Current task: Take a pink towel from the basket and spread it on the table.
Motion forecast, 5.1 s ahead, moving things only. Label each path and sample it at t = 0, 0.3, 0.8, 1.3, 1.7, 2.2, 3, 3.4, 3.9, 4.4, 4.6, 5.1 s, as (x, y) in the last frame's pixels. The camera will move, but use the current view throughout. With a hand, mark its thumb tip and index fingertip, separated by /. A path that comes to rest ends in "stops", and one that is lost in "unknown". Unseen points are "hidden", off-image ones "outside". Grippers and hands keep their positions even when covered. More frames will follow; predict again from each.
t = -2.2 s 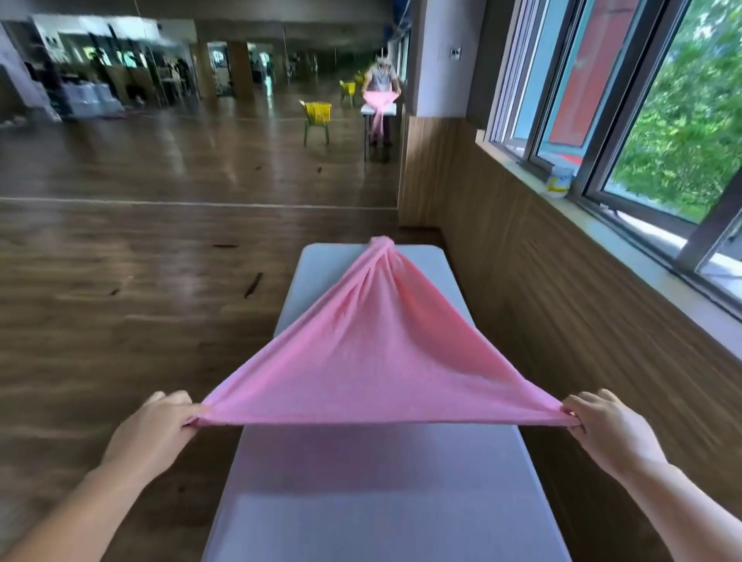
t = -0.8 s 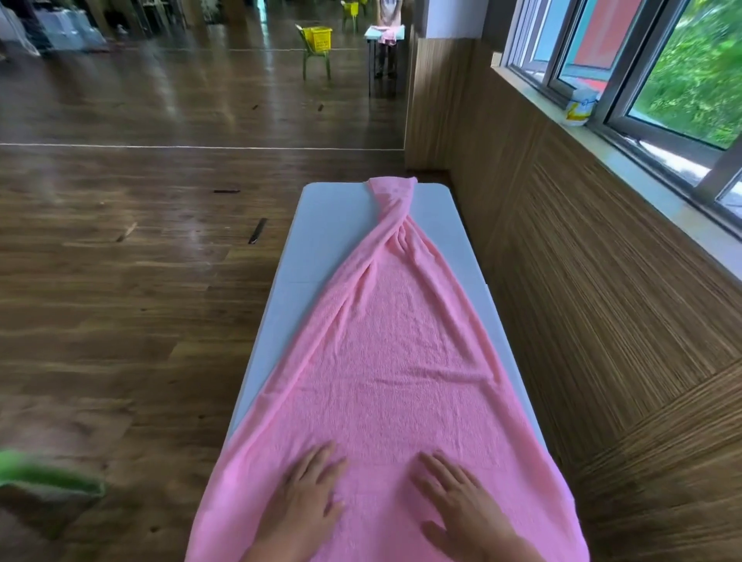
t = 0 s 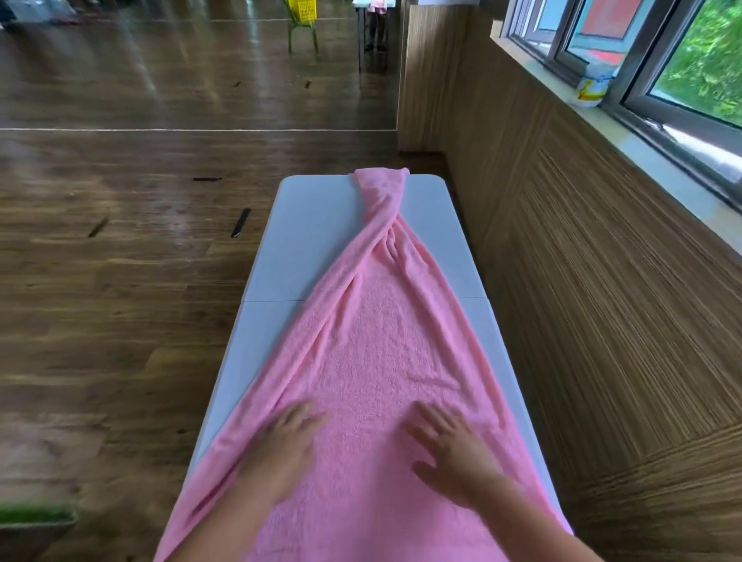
pink towel: (380, 371) (378, 377) (397, 337) (397, 337) (397, 337) (397, 337) (397, 337) (445, 440) (426, 451) (407, 419) (417, 420) (397, 401)
left hand: (315, 438)/(325, 404) (244, 438)/(249, 401) (107, 467)/(103, 424) outside outside (69, 177)/(83, 173) (323, 149)/(330, 150) (384, 171)/(393, 175) (366, 167)/(369, 166) (318, 175)/(319, 177) (348, 166)/(344, 169) (368, 160)/(367, 155)
right hand: (416, 462)/(407, 417) (486, 438)/(484, 393) (248, 435)/(258, 389) outside outside (143, 207)/(156, 198) (343, 200)/(356, 197) (369, 215)/(383, 220) (345, 217)/(344, 219) (306, 224)/(308, 233) (346, 208)/(345, 218) (388, 218)/(392, 221)

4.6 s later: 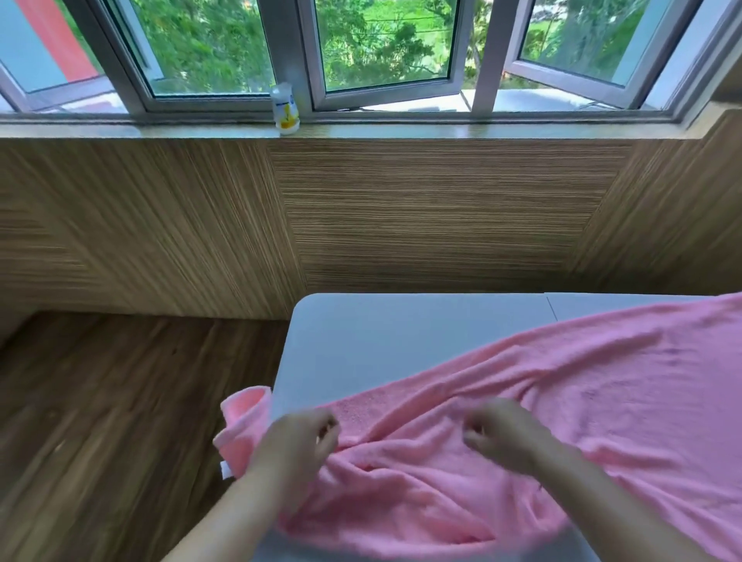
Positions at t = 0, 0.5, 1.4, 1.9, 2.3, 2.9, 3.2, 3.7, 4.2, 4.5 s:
pink towel: (568, 411) (529, 437) (514, 378) (545, 386) (565, 397) (540, 387) (542, 389) (540, 388) (516, 399) (548, 413)
left hand: (335, 425)/(333, 436) (301, 386)/(288, 385) (299, 515)/(309, 501) (283, 522)/(291, 494) (271, 519)/(263, 531) (348, 529)/(349, 510) (455, 527)/(444, 509) (210, 514)/(215, 517) outside outside
right hand: (473, 434)/(481, 441) (458, 370)/(471, 364) (540, 471)/(533, 467) (573, 558)/outside outside (498, 542)/(493, 525) (464, 501)/(478, 508) outside outside outside

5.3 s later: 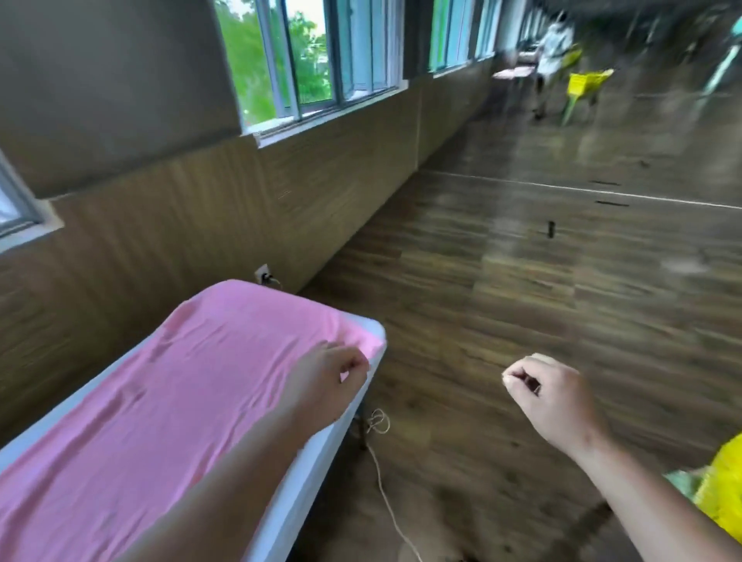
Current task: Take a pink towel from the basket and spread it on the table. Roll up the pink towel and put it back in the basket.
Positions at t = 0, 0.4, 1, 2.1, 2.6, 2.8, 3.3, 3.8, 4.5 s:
pink towel: (156, 423) (156, 423) (156, 423) (156, 423) (156, 423) (156, 423) (195, 357) (202, 332) (218, 334)
left hand: (360, 364)/(365, 370) (416, 255)/(420, 259) (366, 192)/(368, 195) (256, 240)/(255, 245) (247, 280)/(242, 281) (262, 301)/(253, 304) (360, 342)/(361, 355) (373, 345)/(376, 348) (391, 331)/(399, 328)
right hand: (513, 383)/(510, 388) (484, 259)/(484, 260) (393, 186)/(393, 186) (259, 234)/(255, 234) (248, 282)/(240, 282) (248, 294)/(244, 302) (205, 294)/(188, 301) (168, 277)/(173, 280) (219, 267)/(219, 255)

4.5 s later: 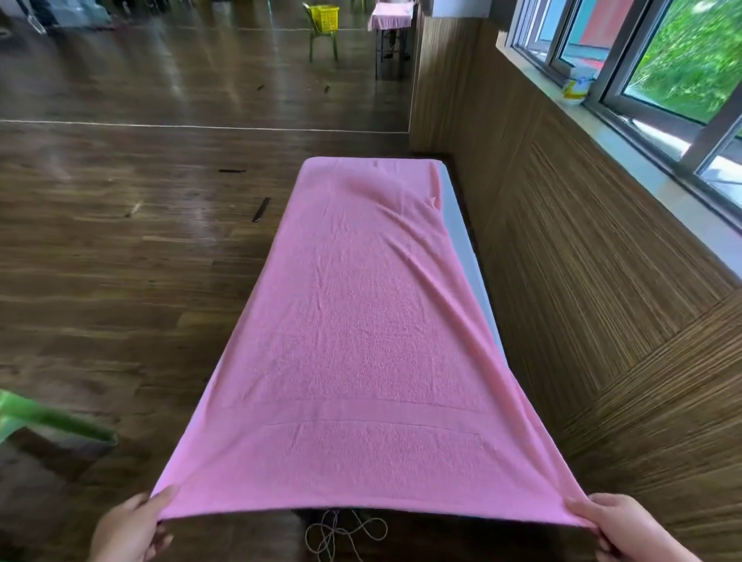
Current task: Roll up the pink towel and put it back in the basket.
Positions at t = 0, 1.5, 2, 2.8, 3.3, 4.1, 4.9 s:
pink towel: (365, 319) (371, 310) (369, 302) (366, 293) (366, 290) (369, 286) (365, 280)
left hand: (180, 488)/(167, 509) (212, 468)/(206, 474) (234, 449)/(240, 434) (236, 439)/(245, 422) (250, 396)/(251, 402) (278, 389)/(285, 390) (279, 384)/(291, 377)
right hand: (568, 515)/(597, 540) (532, 478)/(545, 483) (526, 457)/(514, 439) (504, 466)/(494, 445) (504, 409)/(499, 414) (459, 384)/(452, 391) (452, 394)/(441, 382)

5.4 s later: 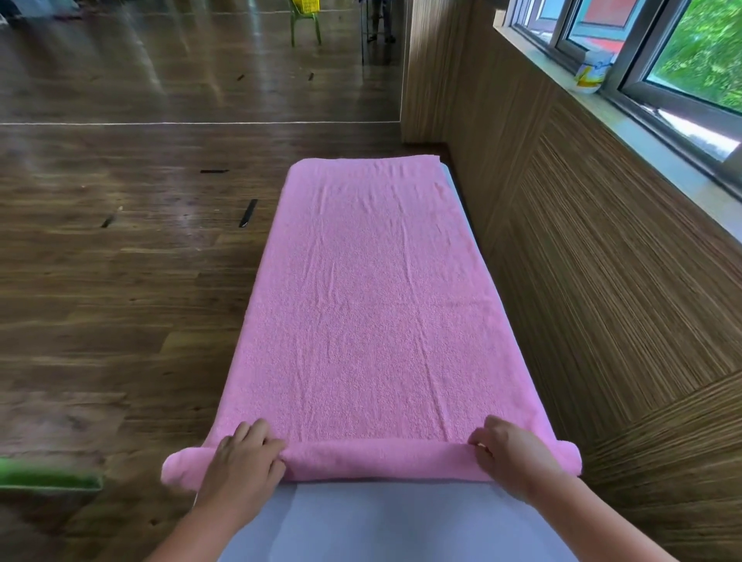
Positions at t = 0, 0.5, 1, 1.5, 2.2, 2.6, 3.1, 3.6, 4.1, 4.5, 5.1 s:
pink towel: (371, 319) (370, 322) (371, 313) (370, 316) (371, 320) (371, 325) (371, 329) (371, 322) (372, 327) (370, 333) (372, 335)
left hand: (272, 463)/(279, 462) (277, 469)/(272, 472) (278, 463)/(293, 442) (279, 452)/(291, 441) (290, 456)/(297, 439) (281, 446)/(290, 443) (278, 462)/(284, 460) (277, 458)/(290, 442) (284, 470)/(291, 440) (279, 440)/(286, 436) (283, 435)/(291, 429)
right hand: (477, 444)/(471, 446) (477, 457)/(482, 465) (470, 463)/(467, 451) (472, 458)/(461, 436) (470, 448)/(462, 429) (469, 427)/(461, 429) (469, 440)/(466, 438) (468, 444)/(463, 433) (467, 458)/(457, 437) (462, 422)/(456, 422) (461, 412)/(453, 412)

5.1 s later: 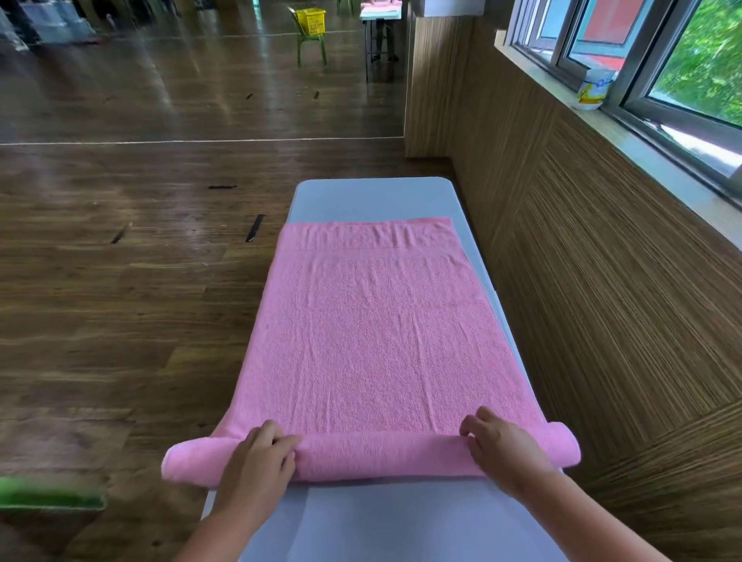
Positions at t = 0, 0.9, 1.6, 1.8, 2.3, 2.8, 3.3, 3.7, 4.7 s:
pink towel: (378, 355) (375, 354) (376, 368) (375, 366) (374, 372) (374, 376) (371, 369) (369, 379) (368, 389)
left hand: (288, 457)/(297, 452) (295, 491)/(304, 454) (294, 483)/(298, 471) (292, 457)/(299, 442) (289, 467)/(295, 456) (286, 480)/(293, 465) (298, 475)/(295, 447) (283, 459)/(292, 445) (284, 474)/(291, 456)
right hand: (470, 434)/(461, 434) (468, 455)/(458, 439) (463, 447)/(462, 445) (468, 433)/(461, 431) (463, 431)/(458, 434) (457, 447)/(459, 446) (463, 464)/(452, 435) (456, 429)/(449, 426) (456, 440)/(452, 431)

